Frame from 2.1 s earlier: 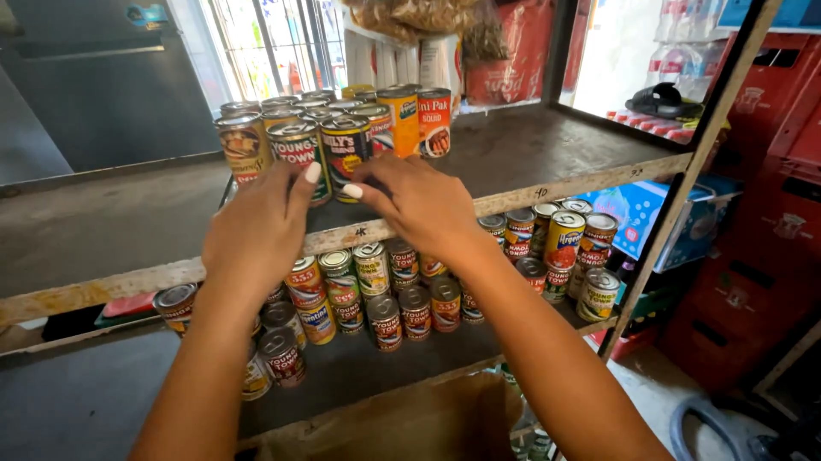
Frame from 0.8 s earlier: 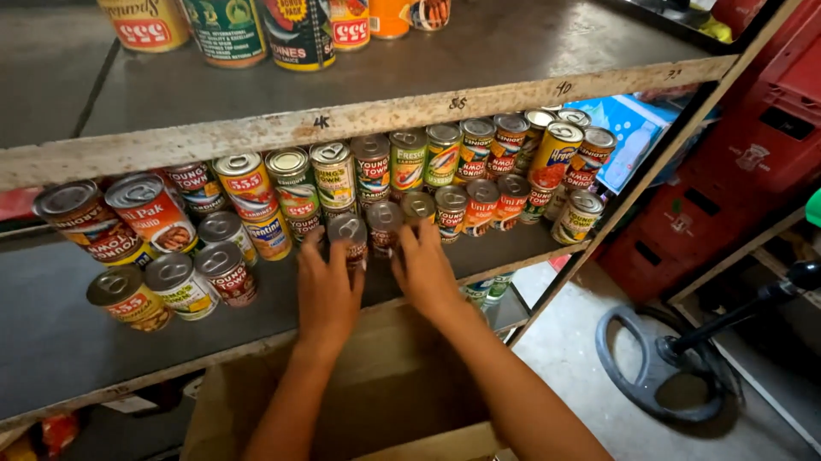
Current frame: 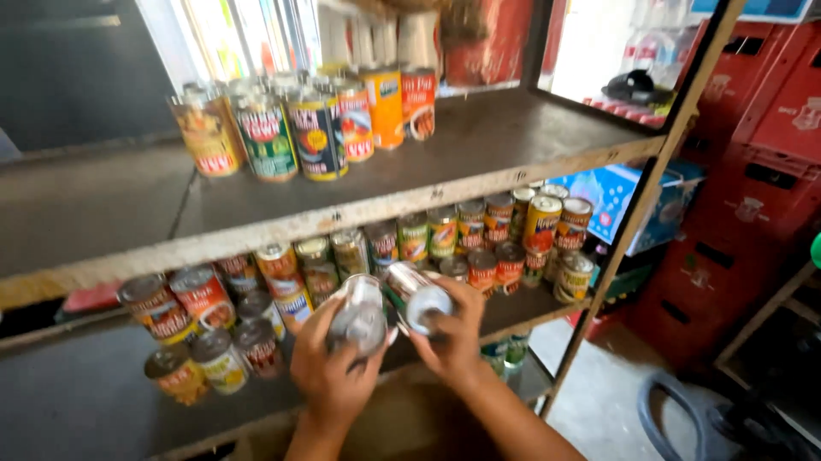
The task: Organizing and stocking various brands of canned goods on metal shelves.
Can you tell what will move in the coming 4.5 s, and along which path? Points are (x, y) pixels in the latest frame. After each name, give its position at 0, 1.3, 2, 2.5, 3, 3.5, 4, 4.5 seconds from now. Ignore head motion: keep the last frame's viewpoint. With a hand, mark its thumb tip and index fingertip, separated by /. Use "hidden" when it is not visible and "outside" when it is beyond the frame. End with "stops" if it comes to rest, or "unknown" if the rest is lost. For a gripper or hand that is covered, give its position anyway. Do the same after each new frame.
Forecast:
red Young's Town sardine can with orange sticker: (359, 318) (278, 153) (262, 129) (259, 138) (274, 134) (275, 136) (252, 124) (252, 124)
red Young's Town sardine can: (417, 298) (354, 137) (368, 124) (383, 114) (391, 110) stops
black Family's Brand sardine can: (317, 134) (317, 134) (317, 134) (317, 134) (329, 134) (339, 128) (344, 120) (344, 120)
left hand: (383, 335)/(352, 335) (284, 171)/(224, 116) (256, 160)/(229, 104) (278, 151)/(225, 91) (281, 154)/(275, 139) (284, 191)/(298, 157) (180, 221)/(170, 203) (190, 395)/(177, 360)
right hand: (408, 324)/(429, 312) (360, 150)/(355, 96) (371, 130)/(363, 84) (389, 116)/(384, 66) (331, 164)/(309, 140) (353, 151)/(320, 131) (404, 153)/(385, 123) (275, 367)/(239, 339)

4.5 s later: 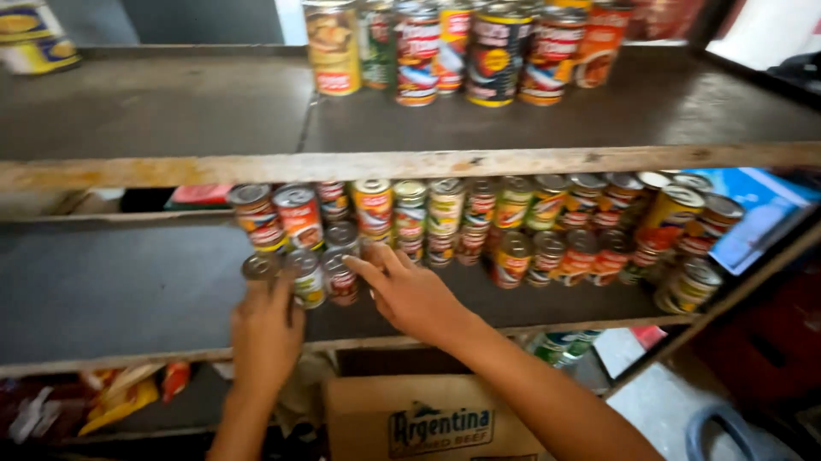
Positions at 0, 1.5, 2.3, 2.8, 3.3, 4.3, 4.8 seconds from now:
red Young's Town sardine can: (550, 58) hidden hidden (597, 36) (603, 39) (616, 47) (616, 47)
white Young's Town mackerel can: (305, 278) (425, 81) (456, 65) (465, 67) (464, 61) stops
dark red Young's Town can: (340, 277) (581, 63) (534, 63) (543, 57) (561, 48) stops
yellow and red 555 sardine can: (511, 260) (511, 260) (511, 260) (511, 260) (511, 260) (520, 257) (543, 284)
dark green Young's Town sardine can: (545, 259) (545, 259) (545, 259) (545, 259) (545, 259) (553, 255) (587, 279)
left hand: (294, 303)/(288, 269) (450, 78)/(403, 15) (454, 84)/outside (460, 89)/(467, 0) (466, 97)/(459, 10) (512, 279)/(518, 252) (548, 306)/(550, 278)
right hand: (375, 299)/(349, 264) (563, 86)/(619, 30) (533, 77)/(566, 12) (558, 70)/(574, 8) (582, 14)/outside (559, 284)/(565, 255) (585, 305)/(599, 289)

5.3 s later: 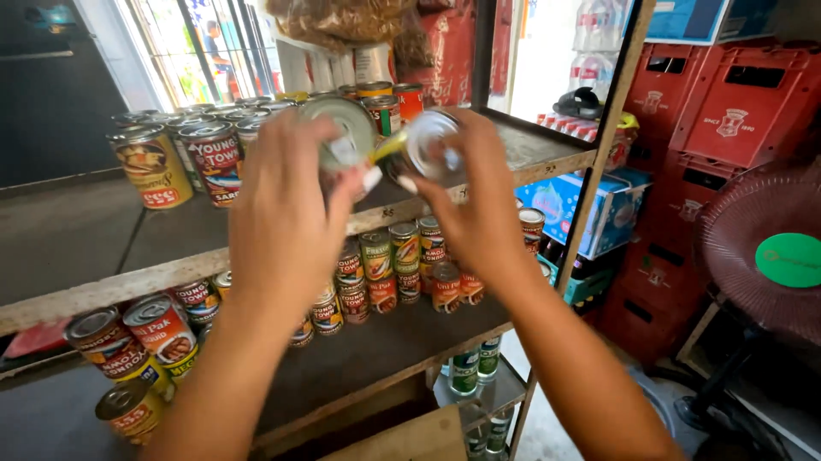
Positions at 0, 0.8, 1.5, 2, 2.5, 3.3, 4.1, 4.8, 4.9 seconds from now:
red Young's Town sardine can with orange sticker: (216, 163) (217, 156) (328, 153) (354, 144) (344, 156) (385, 139) (400, 135) (424, 128) (424, 125)
black Family's Brand sardine can: (300, 141) (300, 141) (297, 133) (300, 139) (300, 133) (348, 114) (369, 113) (403, 103) (403, 103)
yellow and red 555 sardine can: (339, 136) (330, 163) (369, 157) (390, 145) (383, 139) (418, 129) (431, 124) (446, 110) (449, 108)
dark green Young's Town sardine can: (426, 147) (380, 158) (395, 139) (411, 135) (424, 131) (450, 108) (451, 98) (482, 92) (482, 92)
left hand: (363, 179)/(324, 131) (250, 170)/(181, 126) (375, 191)/(299, 115) (368, 168)/(322, 111) (362, 160)/(262, 119) (393, 154)/(356, 135) (397, 159)/(377, 148) (408, 140)/(411, 131) (404, 147)/(416, 133)
right hand: (410, 178)/(446, 141) (384, 172)/(389, 119) (387, 162)/(388, 103) (402, 155)/(419, 94) (415, 129)/(443, 81) (440, 129)/(457, 103) (435, 111)/(440, 109) (423, 120)/(431, 115) (432, 122)/(433, 113)

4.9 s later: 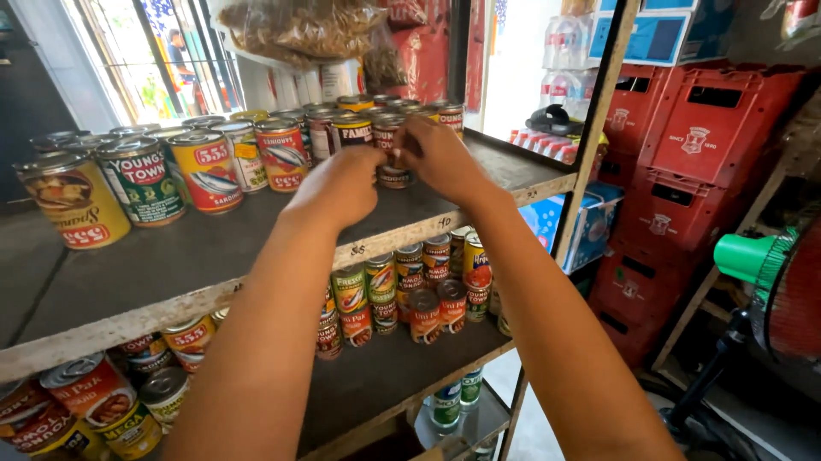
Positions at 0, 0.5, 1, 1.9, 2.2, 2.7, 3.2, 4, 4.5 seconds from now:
red Young's Town sardine can with orange sticker: (390, 151) (395, 153) (392, 149) (400, 141) stops
yellow and red 555 sardine can: (423, 133) (440, 123) stops
left hand: (368, 175)/(382, 160) (342, 200)/(338, 196) (355, 182)/(366, 161) (370, 196)/(370, 157) (371, 198)/(370, 158) (376, 197)/(374, 159) (379, 179)/(372, 152) (430, 328)/(437, 296) (480, 298)/(487, 248)
right hand: (398, 148)/(399, 139) (405, 152)/(408, 141) (397, 160)/(401, 147) (417, 151)/(415, 139) (429, 151)/(448, 112) (444, 145)/(455, 122) (468, 110)/(476, 80) (480, 317)/(472, 288) (517, 265)/(520, 240)

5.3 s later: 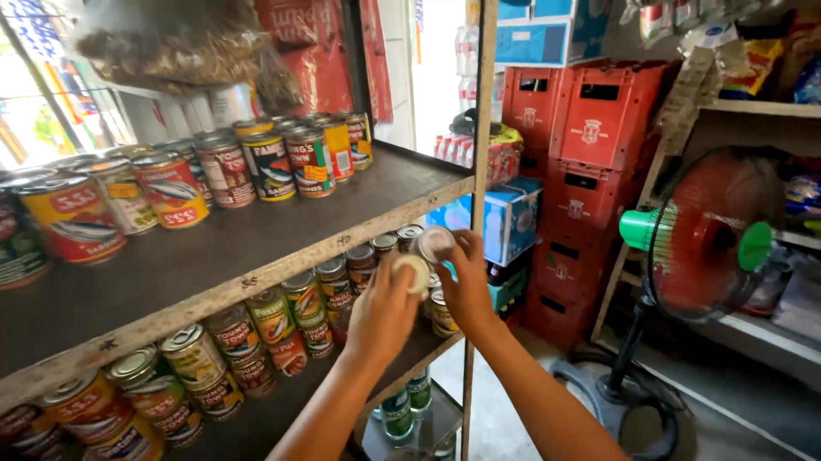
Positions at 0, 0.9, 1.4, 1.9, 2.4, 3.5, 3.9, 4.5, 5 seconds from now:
red Young's Town sardine can with orange sticker: (309, 161) hidden hidden hidden (296, 166) hidden hidden (331, 157) (331, 157)
yellow can with blue logo: (409, 274) (215, 224) (228, 195) (242, 176) (249, 177) (283, 167) (284, 167) (293, 165) (293, 165)
brown Young's Town sardine can: (436, 245) (276, 212) (269, 187) (288, 167) hidden hidden (353, 149) stops
left hand: (419, 295)/(409, 274) (215, 222)/(168, 189) (215, 213)/(208, 191) (257, 232)/(263, 194) (247, 200)/(243, 163) (270, 220)/(303, 188) (267, 217)/(294, 198) (249, 175)/(259, 147) (364, 336)/(368, 314)
right hand: (441, 269)/(442, 252) (291, 214)/(283, 181) (273, 187)/(269, 144) (290, 171)/(281, 127) (312, 155)/(311, 130) (301, 151)/(305, 126) (286, 171)/(281, 153) (366, 144)/(357, 132) (427, 294)/(416, 276)

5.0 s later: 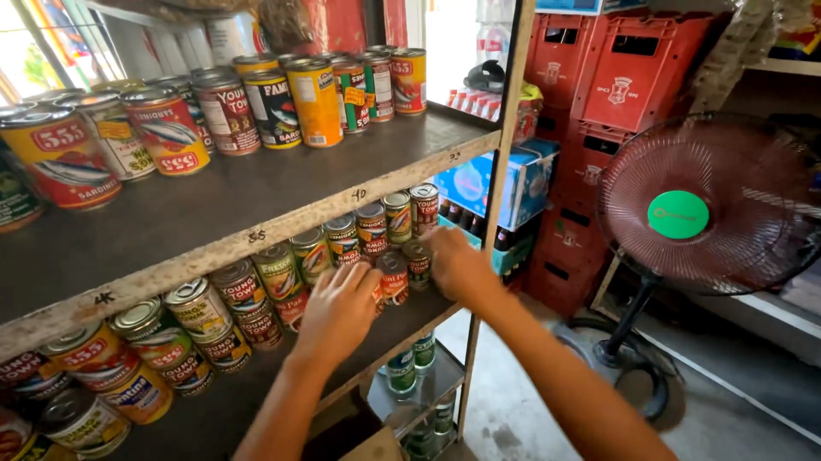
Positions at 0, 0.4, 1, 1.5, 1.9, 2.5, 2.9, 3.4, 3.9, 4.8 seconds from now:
orange Uni-Pak squid can: (372, 289) (363, 298) (345, 297) (178, 180) (183, 185) (212, 119) (228, 125) stops
orange Uni-Pak squid can: (393, 278) (393, 289) (387, 240) (280, 158) (283, 162) (273, 116) stops
green Young's Town can: (417, 265) (417, 265) (417, 265) (417, 265) (417, 265) (417, 265) (417, 265) (414, 262) (411, 260) (42, 189)
white and yellow mackerel can: (450, 280) (450, 280) (450, 280) (450, 280) (450, 280) (450, 280) (450, 280) (450, 280) (442, 265) (204, 180)
left hand: (375, 297)/(379, 275) (376, 313)/(362, 286) (350, 321)/(344, 315) (186, 169)/(106, 126) (188, 192)/(142, 184) (243, 154)/(242, 136) (245, 150)/(240, 130) (402, 274)/(411, 257) (419, 276)/(418, 253) (147, 221)/(45, 179)
right hand: (439, 256)/(429, 237) (398, 298)/(394, 275) (394, 298)/(406, 287) (255, 128)/(258, 92) (266, 154)/(301, 110) (275, 153)/(273, 133) (294, 156)/(286, 130) (441, 252)/(446, 226) (442, 287)/(445, 261) (249, 222)/(283, 144)

